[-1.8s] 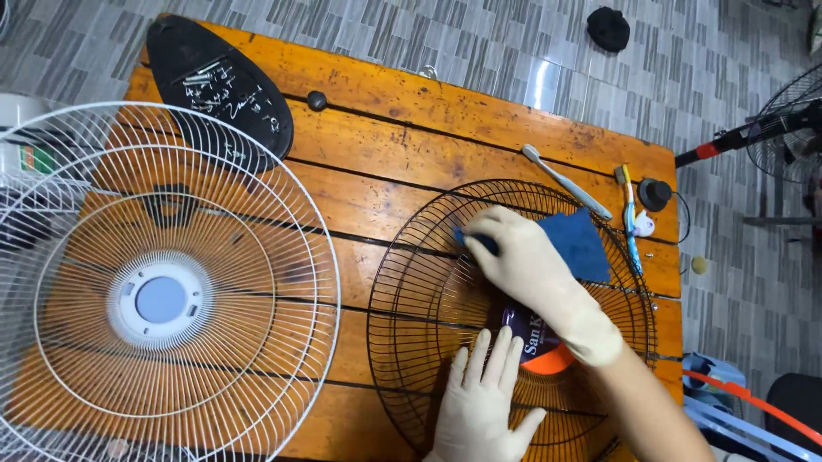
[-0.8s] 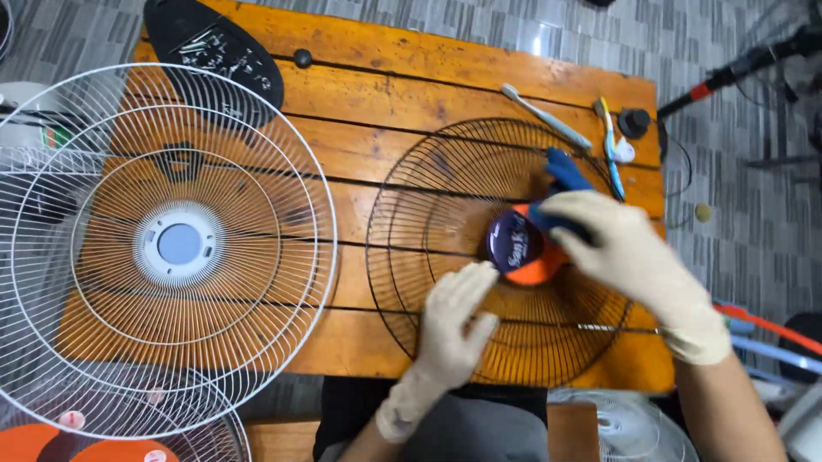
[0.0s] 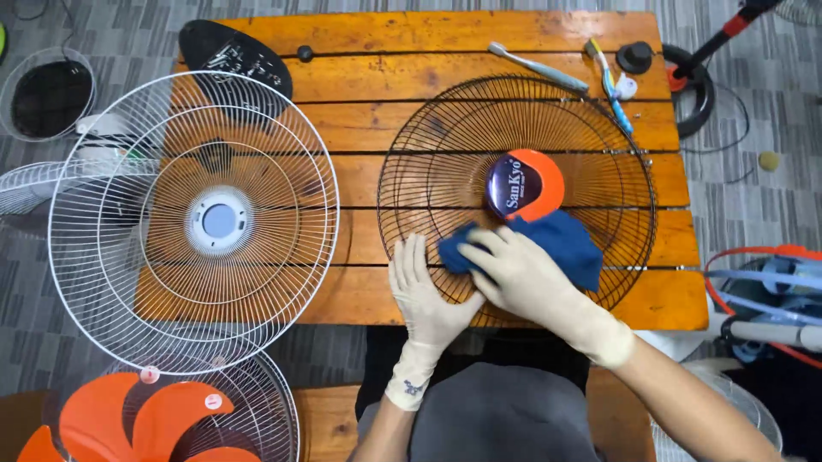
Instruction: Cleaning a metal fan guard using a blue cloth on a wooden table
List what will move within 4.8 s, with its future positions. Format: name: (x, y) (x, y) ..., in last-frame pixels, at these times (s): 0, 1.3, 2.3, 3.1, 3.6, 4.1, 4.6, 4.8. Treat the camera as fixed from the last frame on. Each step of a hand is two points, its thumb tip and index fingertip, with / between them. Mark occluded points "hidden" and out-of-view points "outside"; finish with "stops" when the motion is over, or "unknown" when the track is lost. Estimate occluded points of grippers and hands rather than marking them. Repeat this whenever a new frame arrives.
blue cloth: (539, 249) (630, 165) (629, 257) (563, 229) (573, 252) (578, 247) (571, 239) (575, 240)
black wire fan guard with orange and purple hub: (524, 186) (523, 184) (498, 173) (479, 140) stops
left hand: (481, 286)/(421, 239) (487, 283)/(418, 236) (451, 265)/(390, 222) (459, 242)/(444, 206) (459, 243)/(445, 205) (513, 192)/(507, 143) stops
right hand: (472, 266)/(461, 250) (623, 140)/(620, 125) (637, 238)/(634, 230) (524, 239)/(519, 224) (535, 264)/(533, 254) (547, 260)/(544, 247) (537, 244)/(532, 234) (545, 250)/(542, 240)

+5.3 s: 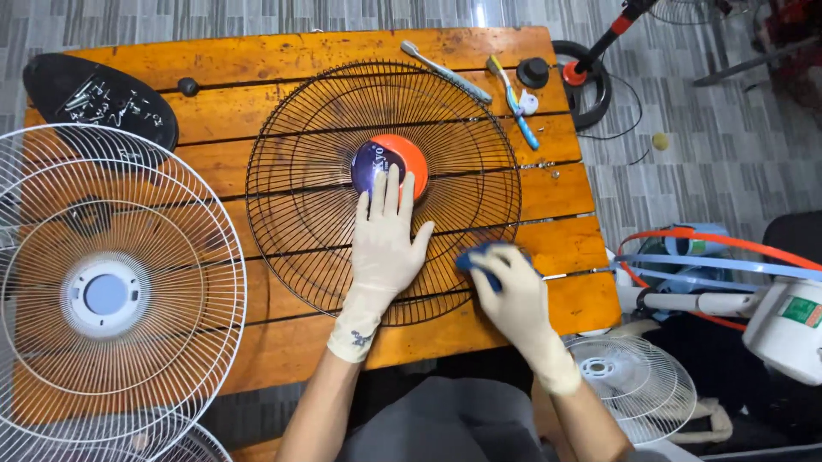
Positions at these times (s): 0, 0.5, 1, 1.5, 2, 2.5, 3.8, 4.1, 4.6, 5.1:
blue cloth: (488, 262) (475, 244) (499, 267) (483, 236) (487, 243) (508, 252) (503, 226) (503, 226) (534, 232) (516, 232)
black wire fan guard with orange and purple hub: (389, 169) (389, 169) (387, 168) (389, 170) (390, 171) (390, 169) (391, 167) (390, 165) (385, 171) (364, 173)
left hand: (432, 226)/(412, 175) (433, 225)/(408, 173) (435, 226)/(407, 173) (435, 227)/(408, 174) (435, 228)/(409, 176) (436, 225)/(409, 174) (446, 231)/(423, 183) (491, 281)/(463, 208) (389, 290)/(329, 260) (347, 247)/(283, 226)
right hand: (476, 269)/(471, 261) (455, 237)/(456, 229) (489, 262)/(492, 254) (470, 233)/(474, 226) (477, 239)/(480, 231) (502, 242)/(507, 238) (492, 215)/(499, 208) (490, 203)/(500, 195) (509, 186)/(512, 152) (493, 198)/(489, 185)

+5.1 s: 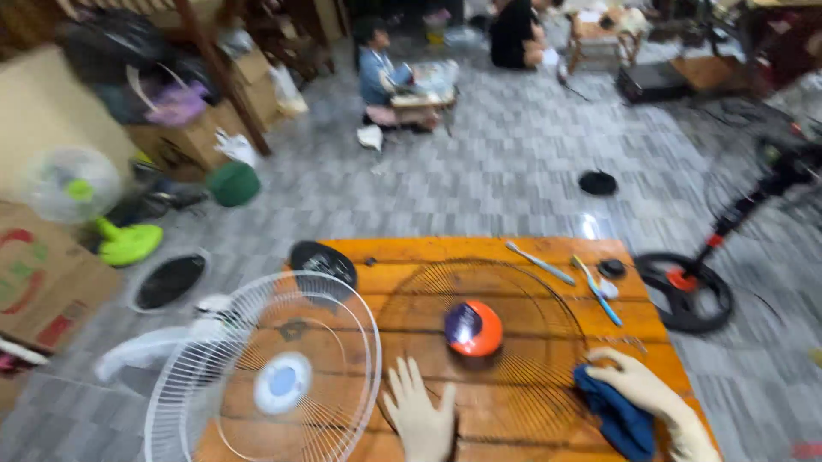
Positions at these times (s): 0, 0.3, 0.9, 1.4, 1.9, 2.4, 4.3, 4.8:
blue cloth: (616, 411) (620, 432) outside outside (566, 445) (571, 457) hidden hidden
black wire fan guard with orange and purple hub: (474, 329) (479, 335) (491, 344) (495, 345) (494, 343) stops
left hand: (452, 388)/(409, 359) (454, 379)/(413, 352) (480, 364)/(447, 331) (521, 390)/(491, 342) stops
right hand: (588, 371)/(584, 360) (600, 398)/(595, 390) (602, 455)/(602, 436) outside/(536, 454) (522, 426)/(522, 412) (539, 455)/(538, 443) unknown

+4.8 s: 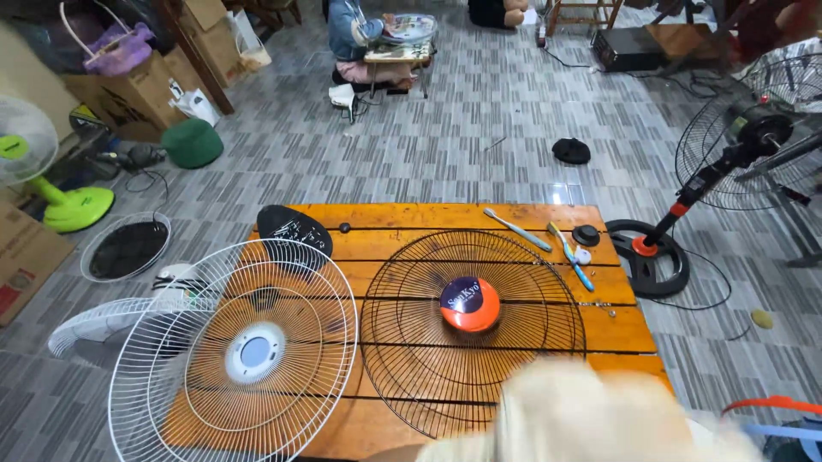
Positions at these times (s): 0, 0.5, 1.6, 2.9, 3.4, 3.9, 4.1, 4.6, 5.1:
blue cloth: hidden (535, 396) (540, 392) (537, 377) (533, 363) (531, 361) (566, 404) (568, 393) (575, 394)
left hand: (647, 358)/(659, 283) (497, 355)/(499, 320) stops
right hand: (522, 411)/(529, 400) (508, 386)/(506, 367) (509, 376)/(510, 368) (526, 373)/(528, 363) (512, 350)/(515, 342) (521, 358)/(526, 344) (556, 394)/(562, 384) (560, 382)/(564, 374) (567, 378)/(573, 370)

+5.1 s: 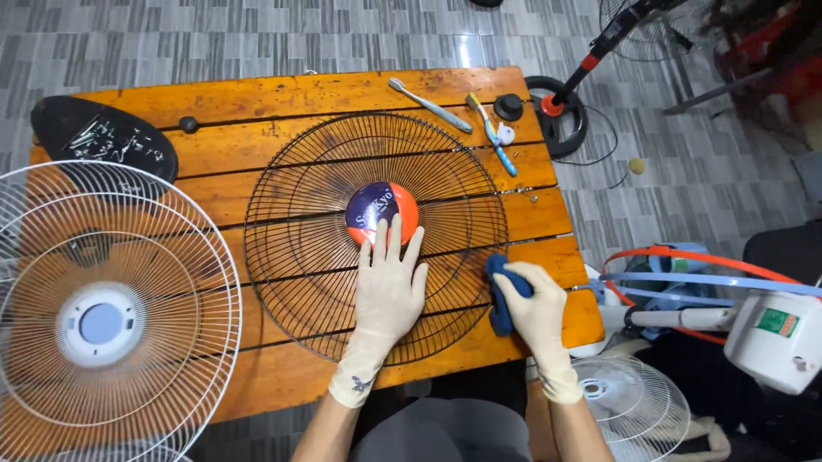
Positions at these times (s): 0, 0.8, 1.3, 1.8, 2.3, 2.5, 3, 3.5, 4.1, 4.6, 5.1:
blue cloth: (505, 291) (472, 246) (544, 222) (522, 260) (527, 255) (485, 240) (499, 244) (506, 240) (526, 243) (513, 236) (518, 231)
right hand: (497, 277)/(503, 268) (448, 242)/(455, 222) (576, 198)/(568, 182) (538, 248)/(535, 232) (532, 249)/(530, 243) (440, 265)/(444, 230) (435, 281)/(453, 228) (468, 255)/(469, 222) (496, 248)/(508, 222) (465, 243)/(468, 214) (490, 240)/(496, 214)

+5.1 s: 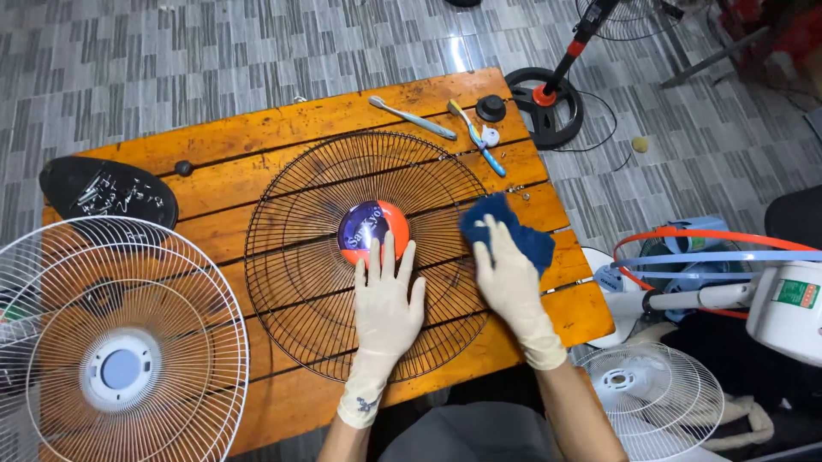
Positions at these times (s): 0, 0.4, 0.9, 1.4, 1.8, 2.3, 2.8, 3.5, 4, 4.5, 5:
blue cloth: (507, 235) (507, 235) (494, 234) (520, 243) (517, 240) (492, 239) (509, 229) (504, 229) (500, 224) (485, 227) (490, 206)
left hand: (423, 279)/(414, 241) (423, 278)/(415, 240) (425, 278)/(415, 242) (424, 286)/(413, 246) (425, 298)/(415, 257) stops
right hand: (480, 246)/(484, 220) (472, 244)/(480, 216) (456, 255)/(455, 227) (503, 258)/(501, 243) (497, 247)/(502, 225) (442, 261)/(442, 233) (489, 233)/(492, 213) (465, 223)/(484, 204) (461, 217)/(476, 198) (430, 229)/(445, 205) (458, 196)/(473, 181)

